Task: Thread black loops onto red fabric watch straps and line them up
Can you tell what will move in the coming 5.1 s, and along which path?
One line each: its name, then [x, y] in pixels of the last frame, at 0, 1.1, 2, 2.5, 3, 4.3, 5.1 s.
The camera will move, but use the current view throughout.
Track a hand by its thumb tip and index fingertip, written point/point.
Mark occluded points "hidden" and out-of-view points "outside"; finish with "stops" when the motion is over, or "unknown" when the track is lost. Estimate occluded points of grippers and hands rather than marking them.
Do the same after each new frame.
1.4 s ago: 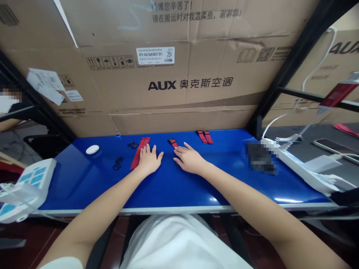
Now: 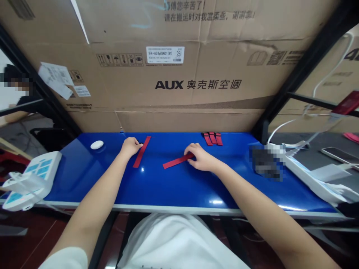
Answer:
red fabric watch strap: [178, 161] [195, 155] [191, 157] [200, 154] [200, 155] [196, 157] [191, 157]
black strap loop: [120, 163] [120, 163] [120, 163] [120, 163] [116, 163] [174, 155] [181, 153]
left hand: [143, 145]/[138, 147] [174, 154]/[173, 152] [177, 159]/[176, 155] [137, 145]/[131, 144] [124, 161]/[117, 157] [175, 155]/[176, 149] [180, 160]/[178, 154]
right hand: [189, 160]/[184, 157] [180, 153]/[181, 154] [177, 156]/[175, 151] [183, 148]/[185, 150] [183, 149]/[185, 150] [180, 156]/[181, 157] [177, 155]/[178, 154]

